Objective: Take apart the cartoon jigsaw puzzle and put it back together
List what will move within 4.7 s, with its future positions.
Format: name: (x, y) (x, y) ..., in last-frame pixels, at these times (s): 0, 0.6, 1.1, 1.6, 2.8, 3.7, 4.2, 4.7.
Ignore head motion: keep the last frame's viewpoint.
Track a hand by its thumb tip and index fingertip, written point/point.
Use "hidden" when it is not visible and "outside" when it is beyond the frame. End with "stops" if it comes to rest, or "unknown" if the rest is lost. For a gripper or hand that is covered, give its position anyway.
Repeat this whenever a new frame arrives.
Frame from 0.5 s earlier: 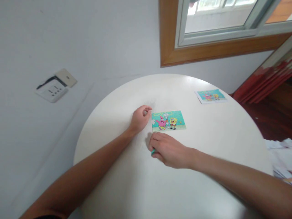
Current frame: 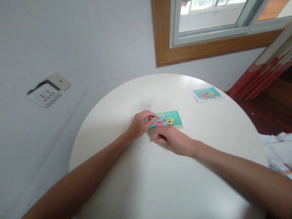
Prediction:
cartoon jigsaw puzzle: (166, 120) (166, 120) (166, 120) (166, 120) (166, 125) (197, 125) (247, 111) (262, 112)
single jigsaw piece: (154, 130) (160, 125) (161, 120) (162, 120) hidden hidden hidden hidden
left hand: (155, 118)/(157, 118) (160, 126)/(160, 122) (151, 118)/(153, 118) (151, 121)/(153, 120) (149, 134)/(152, 115) (170, 131)/(170, 116) (209, 120)/(208, 106) (181, 116)/(183, 108)
right hand: (158, 140)/(157, 144) (163, 126)/(161, 127) (163, 120)/(163, 125) (163, 121)/(163, 126) (148, 135)/(150, 123) (177, 136)/(180, 120) (217, 120)/(218, 109) (204, 121)/(207, 107)

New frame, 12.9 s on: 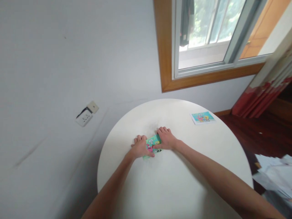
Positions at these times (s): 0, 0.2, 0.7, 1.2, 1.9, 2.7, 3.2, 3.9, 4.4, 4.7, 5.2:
cartoon jigsaw puzzle: (153, 145) (154, 145) (151, 148) (152, 152) (153, 147) (151, 154) (150, 156) (145, 155) (143, 150) stops
left hand: (153, 156)/(147, 141) (153, 157)/(150, 141) (155, 156)/(150, 142) (159, 159)/(153, 148) (148, 141)/(152, 138) (152, 157)/(149, 155) (151, 157)/(148, 159) (141, 137)/(141, 144) (132, 152)/(131, 143) (144, 162)/(142, 145) (144, 153)/(141, 154)
right hand: (154, 147)/(157, 134) (154, 140)/(157, 136) (152, 142)/(153, 142) (150, 143)/(152, 146) (157, 135)/(154, 138) (154, 150)/(156, 149) (154, 151)/(156, 152) (148, 141)/(152, 147) (148, 152)/(148, 140) (147, 155)/(146, 147) (145, 149)/(148, 151)

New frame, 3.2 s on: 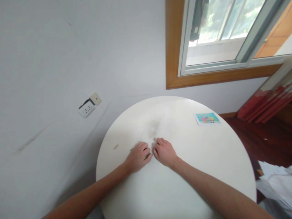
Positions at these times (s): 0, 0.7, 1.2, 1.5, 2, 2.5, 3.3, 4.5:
cartoon jigsaw puzzle: (150, 153) (145, 151) (143, 147) (143, 147) (144, 145) (142, 147) stops
left hand: (151, 154)/(148, 156) (142, 134)/(142, 140) (132, 147)/(132, 138) (144, 158)/(143, 142) (144, 150)/(141, 150) (140, 137)/(141, 140) (129, 157)/(132, 152) (133, 151)/(135, 146)
right hand: (154, 148)/(156, 150) (149, 138)/(153, 144) (148, 149)/(149, 137) (147, 152)/(147, 143) (146, 146)/(148, 148) (147, 133)/(145, 135) (150, 149)/(151, 147) (144, 159)/(143, 152)

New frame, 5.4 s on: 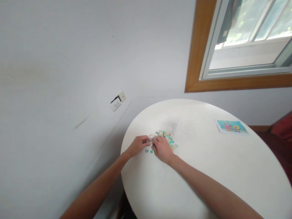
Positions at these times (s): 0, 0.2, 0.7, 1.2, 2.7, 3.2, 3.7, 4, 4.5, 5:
cartoon jigsaw puzzle: (161, 141) (160, 142) (160, 143) (163, 142) (164, 142) (166, 144) (164, 143) stops
left hand: (149, 144)/(150, 143) (149, 139)/(150, 139) (148, 138)/(150, 136) (164, 153)/(165, 144) (160, 137)/(162, 135) (167, 137)/(170, 135) (161, 131)/(164, 129) (158, 134)/(160, 132) (167, 135)/(167, 135) (158, 141)/(159, 132)
right hand: (153, 147)/(153, 146) (155, 146)/(153, 147) (171, 145)/(170, 140) (178, 147)/(178, 149) (184, 137)/(179, 137) (171, 140)/(166, 135) (178, 136)/(173, 133) (173, 137)/(167, 133) (169, 138)/(165, 126) (176, 141)/(178, 132)

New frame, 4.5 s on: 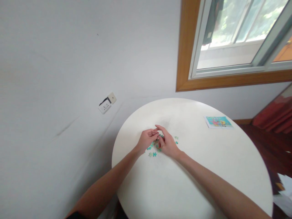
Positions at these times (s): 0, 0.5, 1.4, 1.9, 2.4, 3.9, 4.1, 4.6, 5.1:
cartoon jigsaw puzzle: (156, 145) (156, 145) (150, 145) (150, 145) (150, 145) (184, 155) (181, 153) stops
cartoon reference picture card: (219, 122) (219, 122) (215, 121) (153, 123) (148, 123) stops
left hand: (159, 135)/(159, 135) (151, 142)/(151, 133) (143, 130)/(145, 127) (132, 129)/(136, 128) (172, 146)/(173, 135) (184, 145)/(186, 137) (178, 145)/(182, 142) (173, 140)/(174, 142) (168, 137)/(169, 139)
right hand: (160, 138)/(156, 126) (168, 140)/(170, 131) (216, 123)/(217, 119) (151, 126)/(156, 122) (180, 136)/(180, 129) (195, 146)/(188, 141) (187, 148)/(183, 142) (194, 144)/(190, 145) (195, 141)/(191, 142)

